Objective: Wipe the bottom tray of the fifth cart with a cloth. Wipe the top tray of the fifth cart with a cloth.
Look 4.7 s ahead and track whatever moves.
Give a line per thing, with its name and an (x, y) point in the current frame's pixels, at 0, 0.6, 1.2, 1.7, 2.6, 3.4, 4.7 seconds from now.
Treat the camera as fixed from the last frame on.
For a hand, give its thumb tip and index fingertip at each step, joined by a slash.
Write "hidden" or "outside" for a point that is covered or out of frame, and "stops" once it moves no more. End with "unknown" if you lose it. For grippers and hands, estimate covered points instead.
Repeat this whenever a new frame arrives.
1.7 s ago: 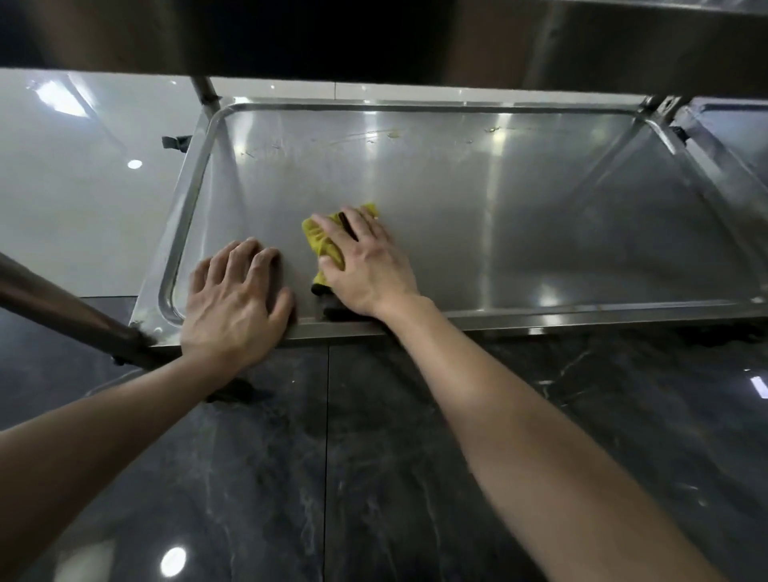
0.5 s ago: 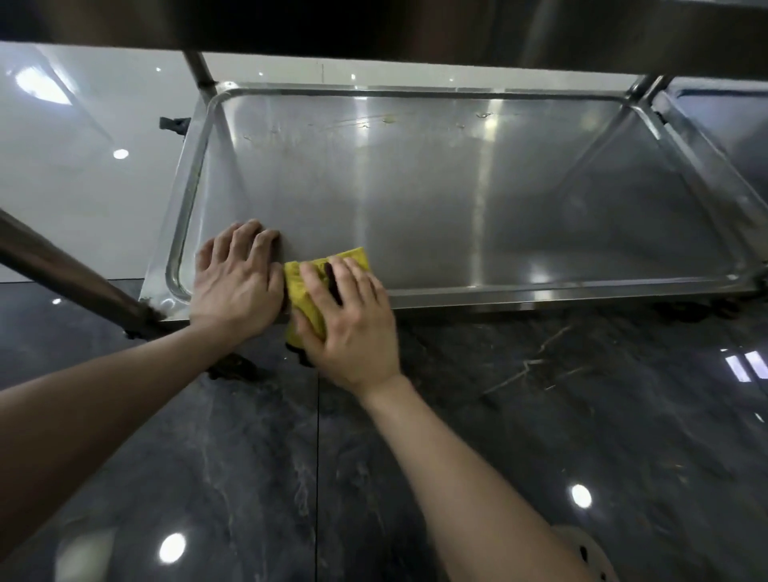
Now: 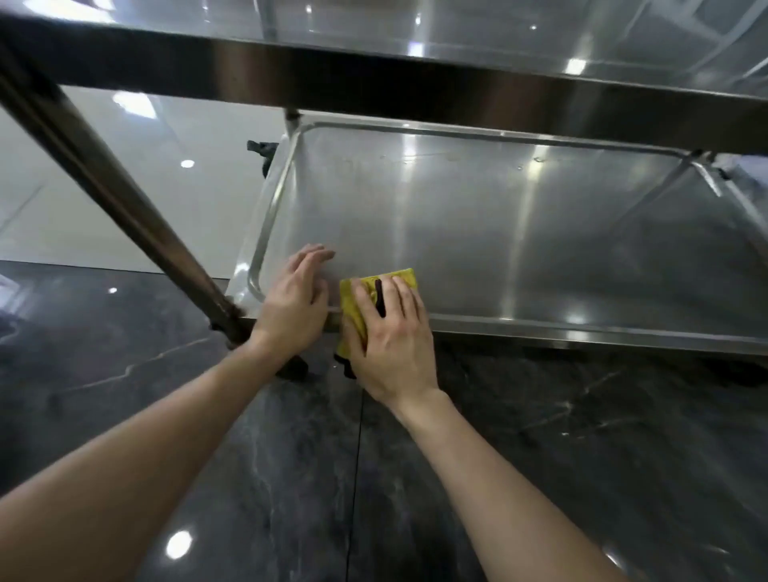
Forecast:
yellow and black cleaning cloth: (377, 317) (274, 279) (310, 218) (310, 205) (319, 309) (568, 343) hidden
left hand: (321, 280)/(331, 253) (210, 219)/(204, 251) (204, 232)/(204, 277) (204, 231)/(201, 278) (207, 243)/(201, 272) (437, 362)/(430, 341) unknown
right hand: (354, 313)/(369, 282) (251, 279)/(249, 237) (284, 207)/(291, 179) (285, 191)/(302, 165) (321, 324)/(316, 292) (606, 353)/(574, 327) unknown

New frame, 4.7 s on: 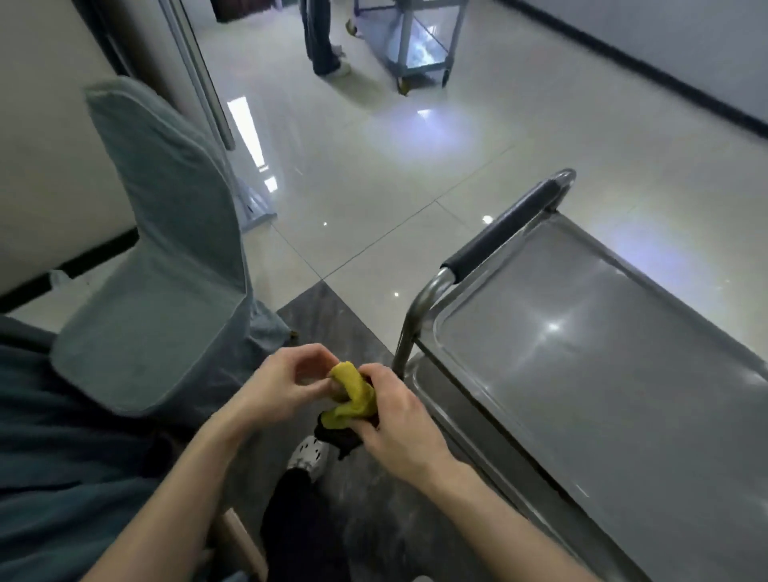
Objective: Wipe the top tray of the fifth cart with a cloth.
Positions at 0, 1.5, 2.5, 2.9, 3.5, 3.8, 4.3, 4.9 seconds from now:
yellow and black cleaning cloth: (347, 406) (637, 100) (763, 331) (714, 405) (635, 473) (634, 475) (632, 467) (630, 508)
left hand: (344, 384)/(343, 374) (633, 106)/(645, 94) (763, 321)/outside (717, 398)/(723, 407) (645, 475)/(646, 479) (674, 475)/(686, 477) (697, 493)/(701, 482) (706, 497)/(699, 496)
right hand: (348, 415)/(354, 372) (656, 115)/(660, 108) (661, 320)/(670, 334) (654, 376)/(658, 387) (624, 459)/(623, 470) (636, 471)/(626, 478) (640, 467)/(643, 488) (644, 511)/(644, 536)

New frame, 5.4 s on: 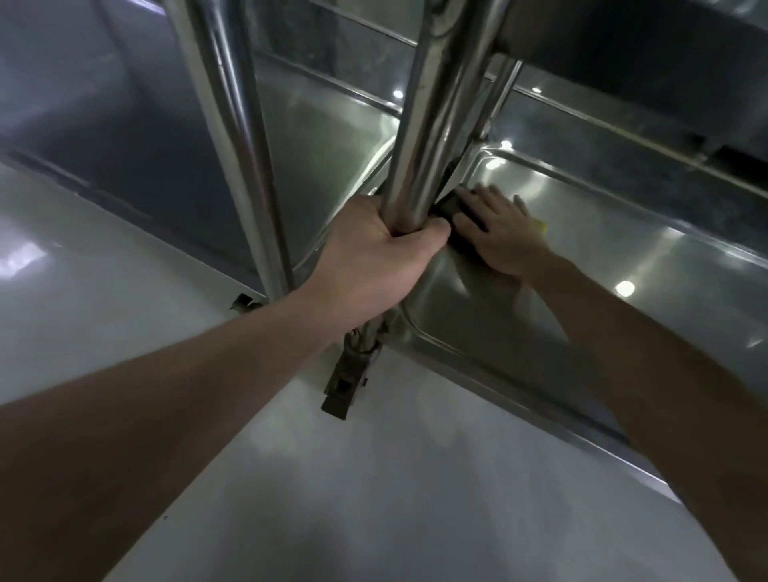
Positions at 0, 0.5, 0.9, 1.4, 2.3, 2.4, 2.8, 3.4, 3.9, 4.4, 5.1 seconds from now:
yellow and black cleaning cloth: (486, 224) (495, 245) (505, 346) (545, 338) (582, 392) (608, 294) (631, 377) (691, 299) (719, 348) outside outside
left hand: (434, 218)/(402, 249) (436, 219)/(399, 253) (420, 318)/(375, 314) (496, 375)/(457, 317) (499, 388)/(463, 325) (499, 385)/(463, 323) (500, 388)/(479, 330) (507, 391)/(478, 326) (681, 414)/(640, 351) (662, 420)/(624, 356) (664, 421)/(629, 356)
right hand: (454, 218)/(455, 187) (466, 237)/(468, 202) (473, 348)/(468, 299) (532, 348)/(512, 295) (572, 406)/(536, 351) (601, 299)/(585, 261) (625, 381)/(594, 332) (681, 301)/(674, 267) (707, 358)/(690, 315) (761, 516)/(758, 463) (752, 475)/(747, 424)

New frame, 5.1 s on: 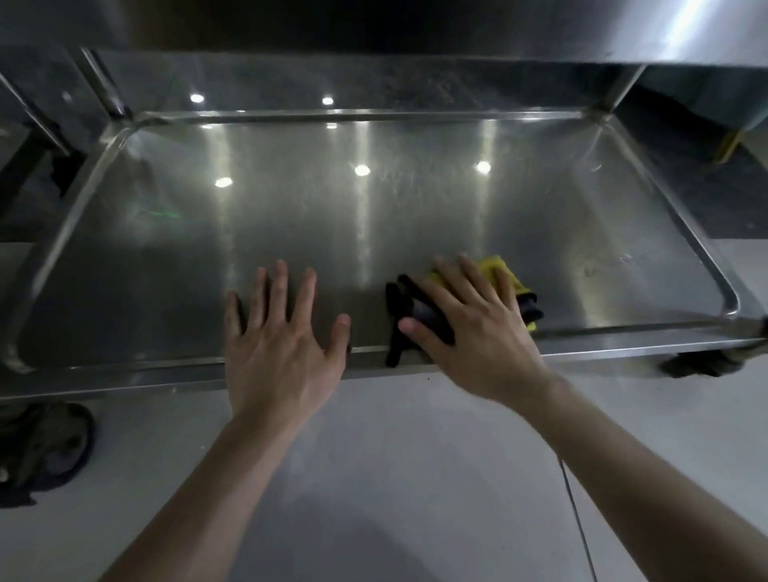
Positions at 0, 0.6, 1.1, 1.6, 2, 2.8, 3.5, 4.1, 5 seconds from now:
yellow and black cleaning cloth: (462, 306) (552, 317) (544, 209) (589, 194) (682, 299) (647, 264) (645, 224) (576, 208) (673, 249)
left hand: (342, 313)/(306, 267) (444, 285)/(408, 240) (479, 286)/(449, 256) (478, 295)/(452, 262) (557, 307)/(524, 261) (556, 291)/(527, 252) (464, 293)/(431, 259) stops
right hand: (405, 321)/(415, 273) (504, 329)/(508, 285) (498, 214)/(506, 187) (547, 185)/(554, 165) (637, 292)/(636, 254) (632, 224)/(623, 222) (624, 205)/(635, 190) (552, 201)/(557, 183) (649, 236)/(670, 205)

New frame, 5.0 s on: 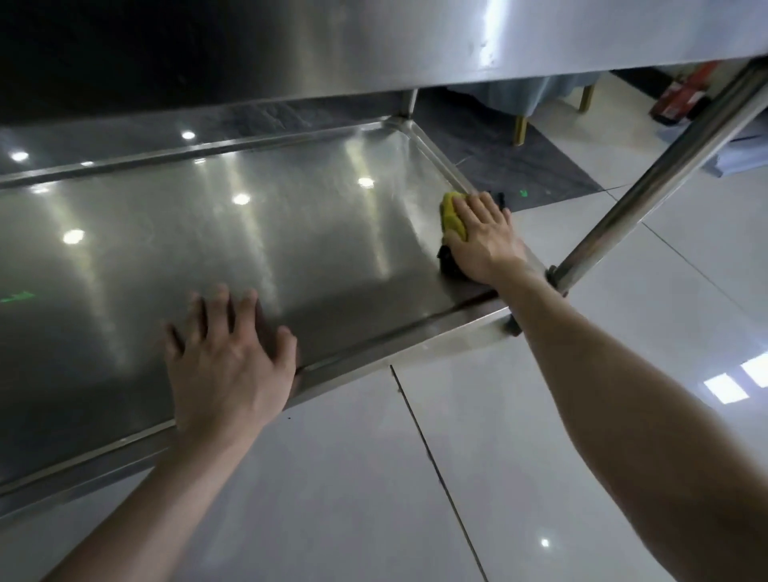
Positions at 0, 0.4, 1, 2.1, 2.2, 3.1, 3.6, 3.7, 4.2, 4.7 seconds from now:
yellow and black cleaning cloth: (470, 232) (503, 255) (452, 273) (292, 253) (133, 284) (357, 259) (255, 325) (364, 295) (105, 378) outside
left hand: (279, 329)/(241, 297) (277, 330)/(240, 300) (272, 329)/(245, 302) (69, 402)/(47, 368) (68, 402)/(43, 364) (58, 397)/(42, 370) outside/(5, 374) outside outside outside
right hand: (446, 225)/(459, 193) (472, 247)/(484, 215) (425, 275)/(436, 235) (250, 270)/(282, 225) (95, 302)/(117, 252) (328, 260)/(353, 225) (241, 343)/(234, 295) (330, 295)/(352, 261) (70, 412)/(89, 336) outside

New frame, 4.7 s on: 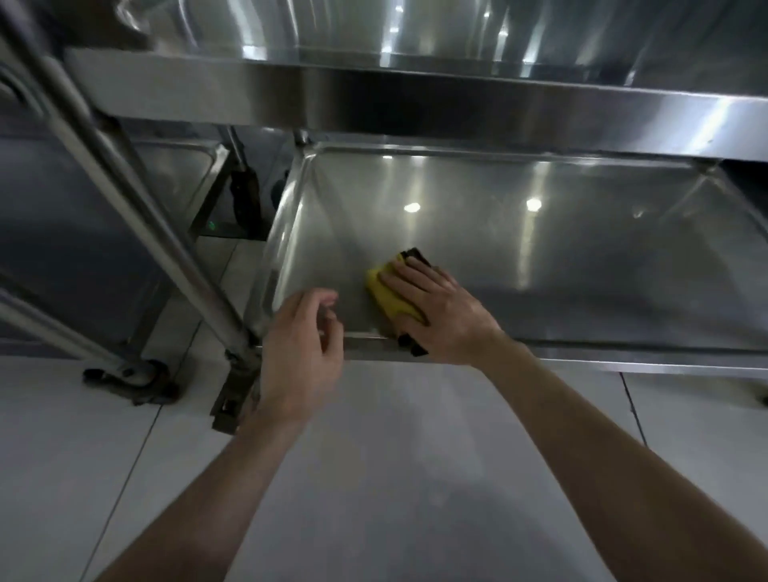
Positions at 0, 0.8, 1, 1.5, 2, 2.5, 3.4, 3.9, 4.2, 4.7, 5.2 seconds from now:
yellow and black cleaning cloth: (401, 298) (424, 224) (289, 225) (343, 212) (298, 338) (377, 345) outside (729, 247) outside (756, 374) outside
left hand: (328, 312)/(331, 298) (241, 256)/(231, 294) (238, 257)/(227, 293) (238, 262)/(228, 286) (240, 255)/(239, 284) (355, 366)/(353, 345) (677, 396)/(701, 322) (682, 403)/(711, 326) (687, 403)/(710, 323) (724, 411)/(653, 328) outside
right hand: (394, 313)/(385, 272) (395, 233)/(419, 210) (267, 235)/(268, 204) (321, 203)/(338, 191) (310, 375)/(288, 320) (386, 371)/(372, 322) outside (743, 227)/(754, 209) outside (750, 341)/outside outside

